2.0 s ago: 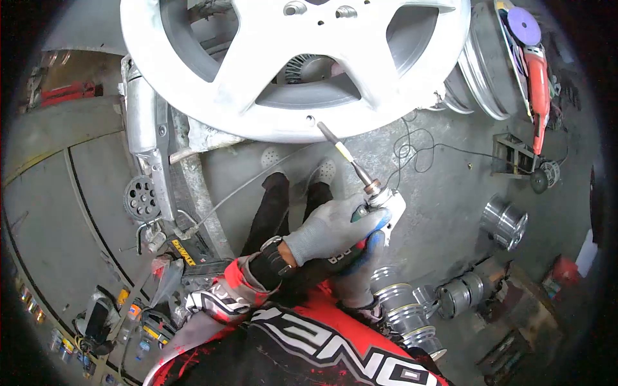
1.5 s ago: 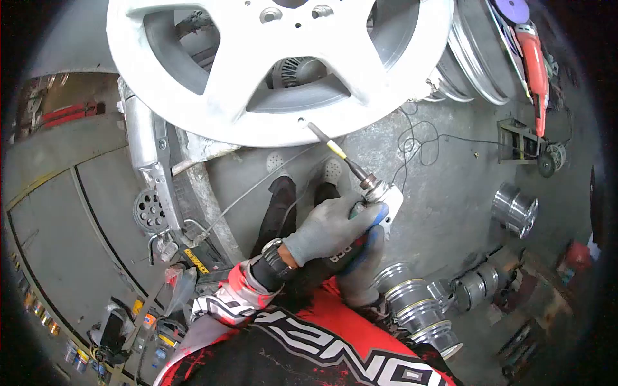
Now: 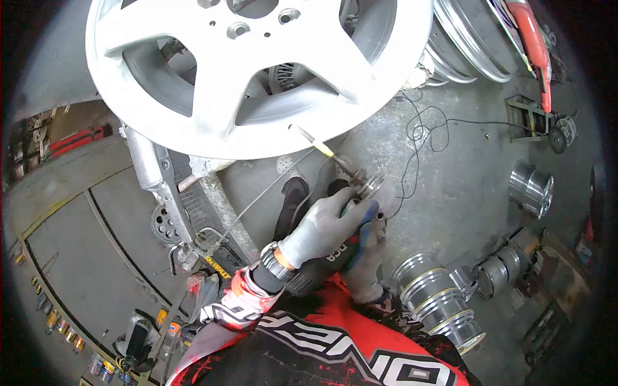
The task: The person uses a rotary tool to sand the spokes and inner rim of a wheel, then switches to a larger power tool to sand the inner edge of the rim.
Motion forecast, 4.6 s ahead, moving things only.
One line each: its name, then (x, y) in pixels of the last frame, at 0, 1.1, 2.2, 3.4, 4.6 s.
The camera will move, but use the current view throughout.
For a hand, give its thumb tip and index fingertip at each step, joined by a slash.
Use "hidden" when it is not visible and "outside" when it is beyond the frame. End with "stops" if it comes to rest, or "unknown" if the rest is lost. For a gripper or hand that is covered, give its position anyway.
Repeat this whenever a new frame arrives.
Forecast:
green angle grinder with sanding bit: (351, 222) (379, 209) (348, 222) (345, 219) (389, 202)
left hand: (359, 218)/(361, 204) (393, 192)/(386, 188) (367, 210)/(353, 207) (357, 213)/(356, 203) (399, 175)/(404, 166)
right hand: (367, 219)/(362, 199) (365, 212)/(372, 195) (363, 220)/(354, 201) (355, 219)/(359, 200) (401, 194)/(396, 179)

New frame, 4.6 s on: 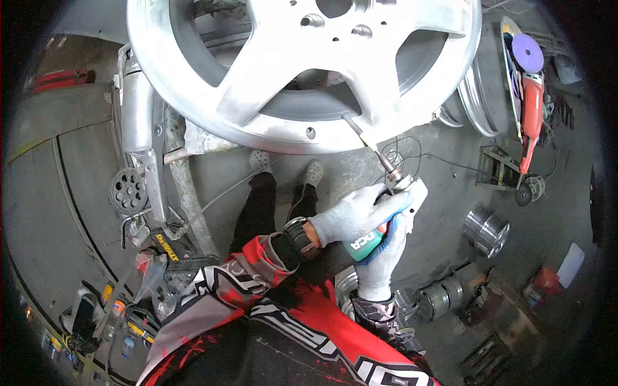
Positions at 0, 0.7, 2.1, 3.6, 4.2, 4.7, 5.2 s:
green angle grinder with sanding bit: (382, 220) (379, 215) (358, 227) (366, 224) (361, 228) (334, 230) (358, 223)
left hand: (399, 201)/(400, 193) (395, 192)/(399, 193) (375, 207)/(380, 205) (387, 203)/(394, 206) (380, 209)/(382, 208) (346, 224)/(360, 202) (376, 204)/(388, 205)
right hand: (394, 215)/(390, 201) (390, 209)/(392, 193) (366, 227)/(374, 210) (375, 225)/(385, 210) (370, 228)/(379, 212) (343, 231)/(352, 212) (359, 226)/(383, 210)

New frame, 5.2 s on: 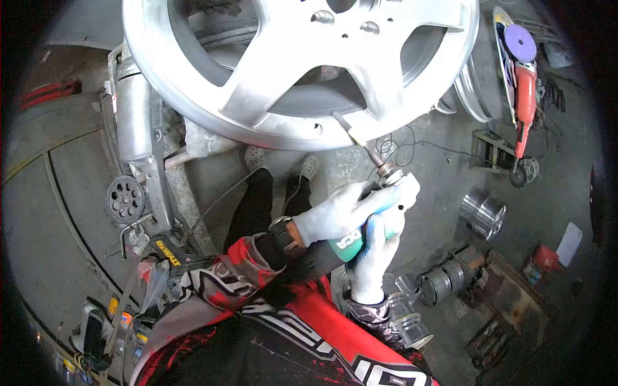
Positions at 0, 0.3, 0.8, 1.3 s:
green angle grinder with sanding bit: (369, 215) (382, 214) (370, 215) (390, 210)
left hand: (388, 196)/(397, 195) (400, 195)/(400, 196) (387, 194)/(390, 197) (408, 186)/(403, 196)
right hand: (370, 218)/(390, 200) (389, 213)/(394, 198) (380, 215)/(382, 198) (393, 209)/(402, 194)

